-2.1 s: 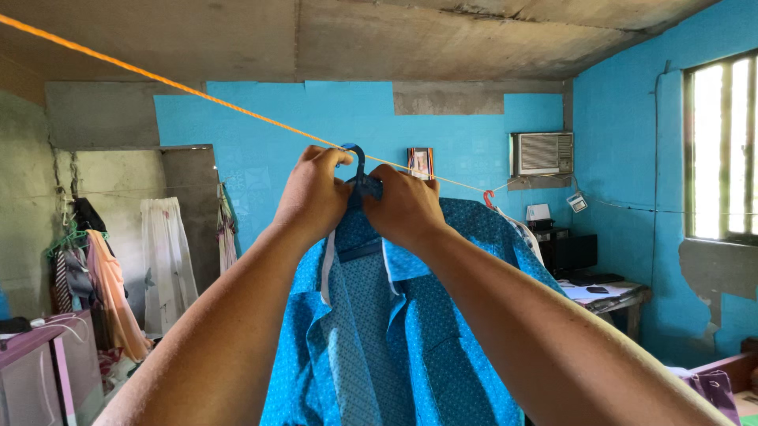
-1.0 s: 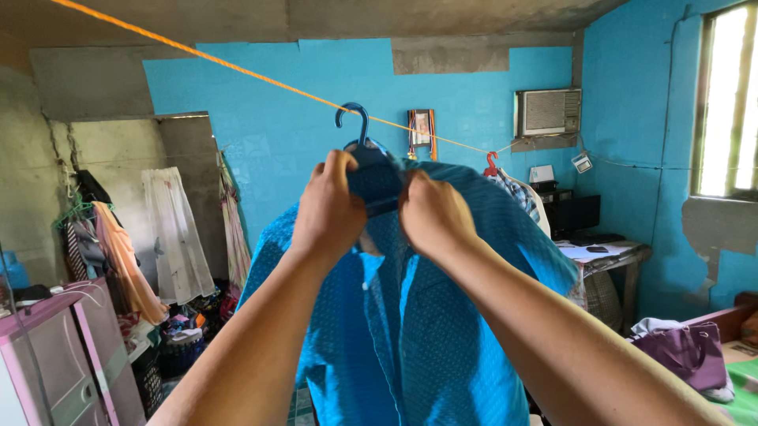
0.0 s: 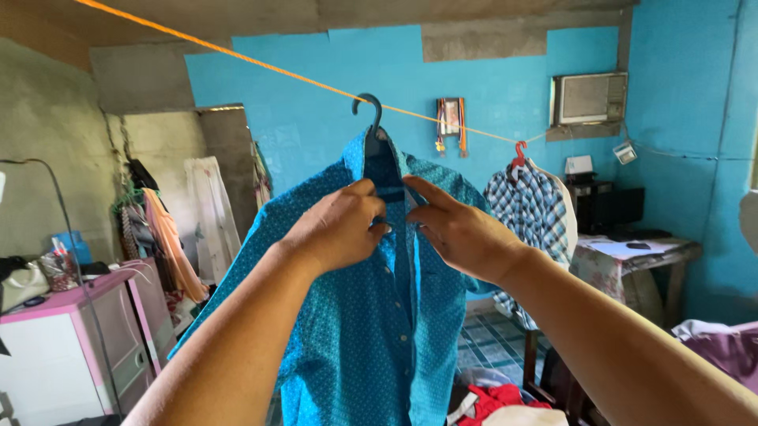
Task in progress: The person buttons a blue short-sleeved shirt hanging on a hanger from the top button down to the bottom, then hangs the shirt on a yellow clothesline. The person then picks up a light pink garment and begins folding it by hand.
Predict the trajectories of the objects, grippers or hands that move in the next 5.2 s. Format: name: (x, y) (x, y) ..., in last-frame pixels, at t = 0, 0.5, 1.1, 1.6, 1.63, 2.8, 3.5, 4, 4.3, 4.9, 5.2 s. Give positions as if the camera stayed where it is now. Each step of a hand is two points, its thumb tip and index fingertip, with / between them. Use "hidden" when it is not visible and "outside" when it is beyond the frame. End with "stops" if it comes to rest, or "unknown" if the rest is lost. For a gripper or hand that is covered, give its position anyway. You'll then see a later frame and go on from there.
blue dotted short-sleeved shirt: (373, 302) (381, 302) (388, 297) (381, 300) (381, 301) (375, 294) (417, 292) (407, 289) (379, 285) (363, 284) (353, 283)
left hand: (381, 230)/(376, 224) (383, 218)/(381, 211) (376, 202)/(379, 209) (366, 195)/(361, 177) (365, 195)/(362, 177) (375, 192)/(378, 197) (382, 192)/(371, 169) (386, 177)/(389, 158) (388, 182)/(380, 152) (371, 186)/(367, 137) (352, 186)/(345, 127)
right hand: (419, 231)/(411, 221) (398, 222)/(403, 214) (375, 223)/(386, 213) (366, 214)/(376, 208) (366, 214)/(376, 208) (392, 208)/(395, 197) (399, 198)/(407, 192) (400, 185)/(404, 174) (392, 180)/(396, 173) (381, 178)/(380, 173) (373, 186)/(370, 178)

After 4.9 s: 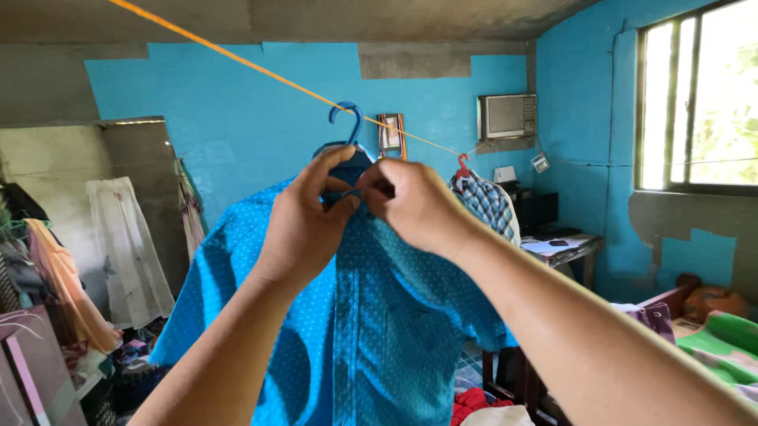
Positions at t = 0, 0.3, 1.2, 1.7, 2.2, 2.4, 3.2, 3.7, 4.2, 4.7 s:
blue dotted short-sleeved shirt: (353, 308) (343, 308) (361, 307) (380, 306) (388, 302) (390, 304) (361, 309) (362, 318) (343, 303) (376, 306)
left hand: (353, 202)/(347, 150) (333, 203)/(324, 140) (361, 208)/(335, 135) (367, 209)/(353, 148) (381, 207)/(375, 158) (377, 219)/(374, 161) (332, 234)/(335, 190) (335, 266)/(325, 254) (356, 269)/(332, 255) (365, 262)/(361, 265)
right hand: (363, 193)/(360, 188) (356, 201)/(350, 193) (374, 199)/(372, 193) (387, 199)/(389, 182) (395, 212)/(404, 201) (400, 215)/(404, 202) (353, 275)/(380, 248) (366, 264)/(385, 234) (390, 259)/(379, 252) (386, 265)/(383, 249)

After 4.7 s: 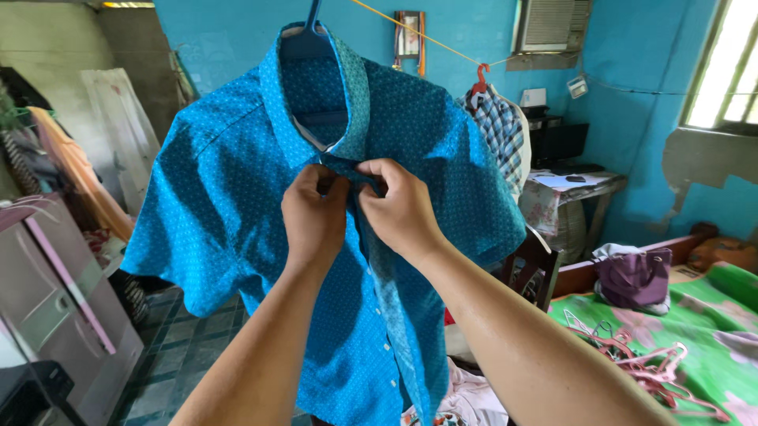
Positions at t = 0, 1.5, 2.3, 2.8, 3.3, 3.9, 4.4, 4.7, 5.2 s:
blue dotted short-sleeved shirt: (349, 225) (318, 240) (346, 256) (364, 258) (345, 264) (325, 259) (345, 256) (358, 256) (329, 271)
left hand: (342, 178)/(338, 181) (318, 193)/(322, 189) (299, 188)/(289, 163) (323, 184)/(307, 163) (330, 189)/(311, 165) (357, 259)/(337, 231) (324, 233)/(308, 223) (328, 256)/(302, 245) (300, 255)/(302, 241)
right hand: (362, 183)/(362, 165) (338, 198)/(328, 192) (303, 207)/(317, 205) (343, 184)/(349, 193) (346, 230)/(359, 183) (370, 233)/(343, 208) (366, 228)/(368, 210) (366, 251)/(378, 244) (363, 254)/(369, 253)

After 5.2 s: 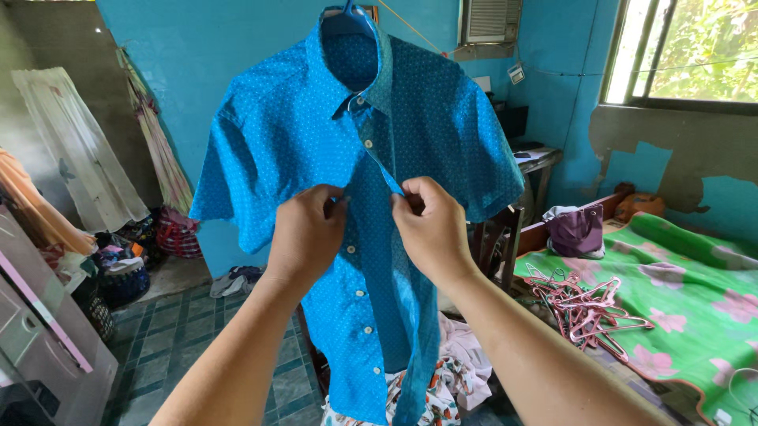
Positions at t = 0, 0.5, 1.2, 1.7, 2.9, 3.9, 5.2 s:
blue dotted short-sleeved shirt: (367, 213) (361, 205) (382, 195) (373, 196) (365, 207) (379, 204) (354, 198)
left hand: (342, 202)/(340, 192) (358, 207)/(364, 186) (399, 209)/(400, 201) (393, 203)/(390, 197) (324, 189)/(315, 174) (343, 199)/(336, 170) (376, 236)/(374, 238)
right hand: (395, 195)/(398, 195) (398, 199)/(394, 202) (411, 206)/(414, 204) (411, 204)/(403, 203) (336, 191)/(338, 193) (360, 208)/(360, 203) (389, 238)/(386, 242)

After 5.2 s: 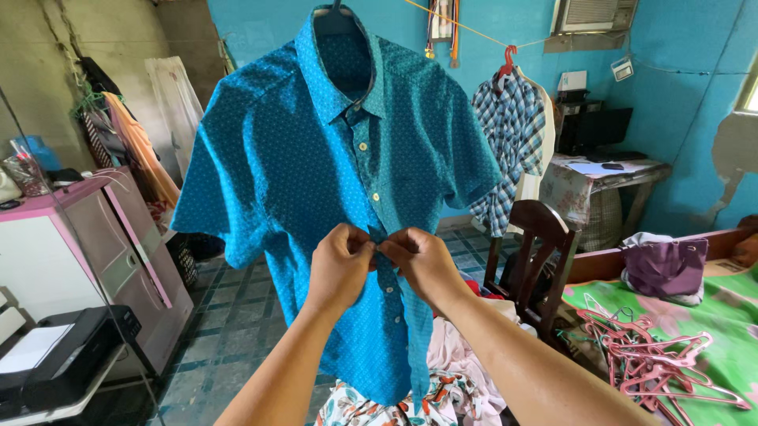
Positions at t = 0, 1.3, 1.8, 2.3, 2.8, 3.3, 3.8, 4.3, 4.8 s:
blue dotted short-sleeved shirt: (355, 201) (368, 207) (382, 206) (372, 197) (365, 198) (362, 203) (367, 200) (375, 208) (377, 199)
left hand: (371, 243)/(370, 244) (341, 252)/(343, 245) (351, 252)/(354, 246) (377, 250)/(379, 252) (381, 251)/(382, 254) (368, 257)/(365, 250) (353, 263)/(342, 232) (343, 267)/(340, 248) (352, 291)/(361, 295)
right hand: (385, 247)/(385, 251) (349, 258)/(354, 254) (365, 256)/(363, 258) (381, 254)/(390, 251) (394, 263)/(402, 260) (383, 265)/(384, 262) (364, 257)/(371, 245) (357, 272)/(353, 265) (353, 301)/(364, 298)

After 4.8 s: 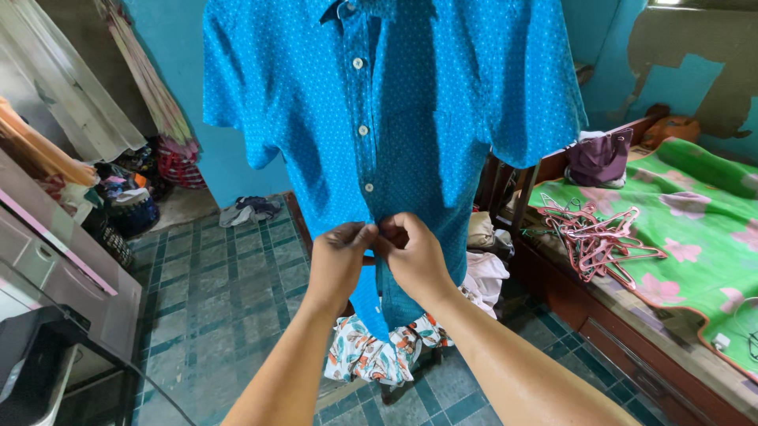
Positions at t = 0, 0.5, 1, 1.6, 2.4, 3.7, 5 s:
blue dotted short-sleeved shirt: (379, 124) (383, 123) (378, 124) (363, 131) (373, 130) (380, 130) (349, 131)
left hand: (372, 226)/(377, 229) (376, 236)/(358, 224) (433, 229)/(425, 223) (424, 231)/(422, 226) (374, 235)/(374, 240) (362, 238)/(344, 216) (411, 235)/(395, 224)
right hand: (375, 236)/(383, 231) (416, 220)/(418, 226) (438, 226)/(445, 220) (443, 229)/(442, 223) (379, 245)/(384, 234) (374, 234)/(371, 245) (425, 253)/(420, 243)

